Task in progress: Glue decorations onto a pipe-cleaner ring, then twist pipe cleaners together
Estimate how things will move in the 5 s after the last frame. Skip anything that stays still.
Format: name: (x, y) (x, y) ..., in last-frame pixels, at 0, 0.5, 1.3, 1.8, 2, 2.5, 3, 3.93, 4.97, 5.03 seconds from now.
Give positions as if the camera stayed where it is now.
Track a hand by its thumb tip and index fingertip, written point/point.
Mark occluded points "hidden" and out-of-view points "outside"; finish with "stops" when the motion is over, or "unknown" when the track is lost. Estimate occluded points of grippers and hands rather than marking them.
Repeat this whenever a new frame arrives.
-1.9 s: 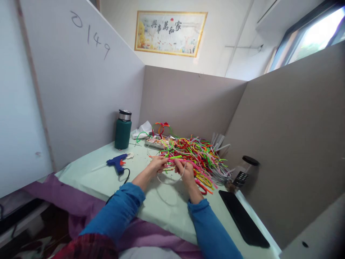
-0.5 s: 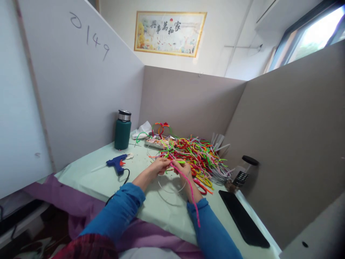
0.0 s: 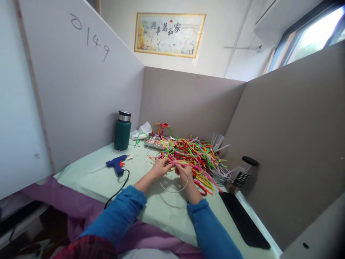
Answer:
white ring with green wrapped section: (174, 178) (172, 177) (170, 177) (172, 178) (175, 175) (175, 175) (174, 177) (170, 165) (171, 170) (172, 171)
pink pipe cleaner: (196, 168) (162, 150) (167, 158) (170, 150) (172, 143) (175, 144) (171, 156) (175, 162) (182, 167) (184, 167)
left hand: (173, 164)/(171, 167) (171, 162)/(169, 168) (171, 163)/(165, 166) (172, 161)/(166, 165) (172, 160)/(170, 160) (170, 162)/(173, 161) (170, 162)/(172, 162) stops

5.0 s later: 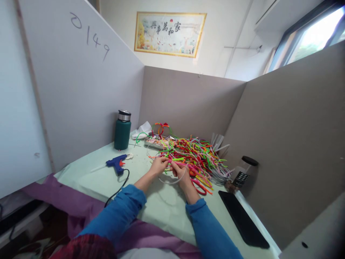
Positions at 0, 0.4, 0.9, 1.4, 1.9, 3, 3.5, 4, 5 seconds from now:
white ring with green wrapped section: (172, 170) (172, 170) (168, 167) (168, 175) (170, 175) (173, 187) (173, 174) (171, 167) (172, 169)
pink pipe cleaner: (183, 166) (182, 166) (179, 169) (169, 184) (163, 165) (172, 160) (172, 159) (175, 162) (167, 156)
left hand: (168, 162)/(171, 162) (168, 163)/(169, 168) (171, 165)/(168, 169) (171, 177)/(168, 179) (177, 173)/(172, 176) (178, 172)/(176, 166) (173, 159)/(172, 161) (170, 158)/(167, 163) (170, 160)/(166, 167)
right hand: (172, 161)/(170, 168) (170, 163)/(169, 159) (174, 162)/(174, 165) (173, 173)/(170, 171) (173, 164)/(173, 166) (175, 161)/(177, 163) (175, 161)/(177, 163) (172, 163)/(173, 165) (175, 160)/(175, 161)

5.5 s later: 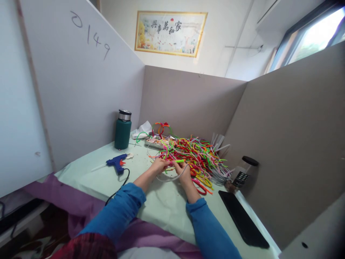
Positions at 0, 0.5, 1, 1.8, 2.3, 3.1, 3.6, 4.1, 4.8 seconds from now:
pink pipe cleaner: (167, 155) (164, 148) (169, 153) (171, 158) (171, 159) (171, 159) (178, 163) stops
left hand: (173, 160)/(166, 167) (171, 159)/(166, 167) (169, 163)/(173, 160) (173, 163)/(171, 167) (173, 160)/(170, 165) (169, 156)/(166, 160) (170, 160)/(170, 163) stops

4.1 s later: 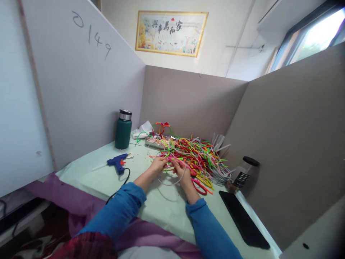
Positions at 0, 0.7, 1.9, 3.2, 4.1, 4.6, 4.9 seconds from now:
white ring with green wrapped section: (171, 172) (173, 176) (171, 177) (169, 183) (173, 184) (175, 178) (170, 170)
pink pipe cleaner: (178, 163) (178, 165) (175, 159) (163, 159) (176, 165) (175, 158) (175, 160)
left hand: (170, 159)/(168, 165) (172, 161)/(168, 165) (169, 163)/(165, 166) (172, 160)/(168, 169) (178, 167)/(176, 164) (176, 161)/(174, 162) (172, 157)/(167, 161)
right hand: (173, 161)/(171, 162) (175, 161)/(174, 163) (174, 162)/(174, 168) (183, 158)/(179, 159) (177, 160)/(177, 164) (174, 162)/(173, 166) (172, 163)/(173, 164)

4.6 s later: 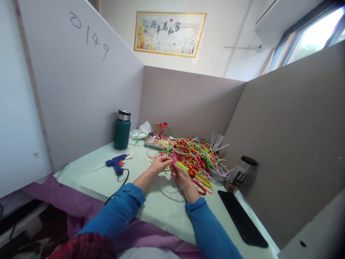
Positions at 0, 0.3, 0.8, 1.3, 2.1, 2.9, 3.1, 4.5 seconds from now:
white ring with green wrapped section: (174, 178) (170, 170) (172, 174) (174, 175) (170, 174) (170, 175) (169, 176) (174, 177)
pink pipe cleaner: (174, 158) (174, 160) (176, 163) (171, 160) (172, 167) (173, 170) (172, 168) (170, 160)
left hand: (175, 161)/(173, 162) (171, 157)/(167, 162) (171, 158)/(170, 161) (174, 161)/(174, 162) (171, 160)/(165, 165) (170, 161)/(165, 165) (169, 161)/(164, 166) (171, 162)/(172, 162)

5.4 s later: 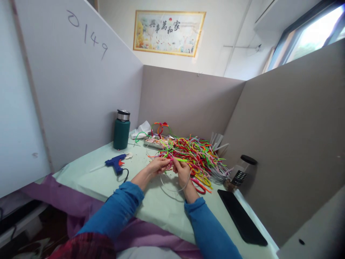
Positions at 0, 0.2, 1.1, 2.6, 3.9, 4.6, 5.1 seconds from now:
pink pipe cleaner: (171, 159) (169, 158) (170, 165) (168, 165) (168, 169) (172, 169) (173, 174)

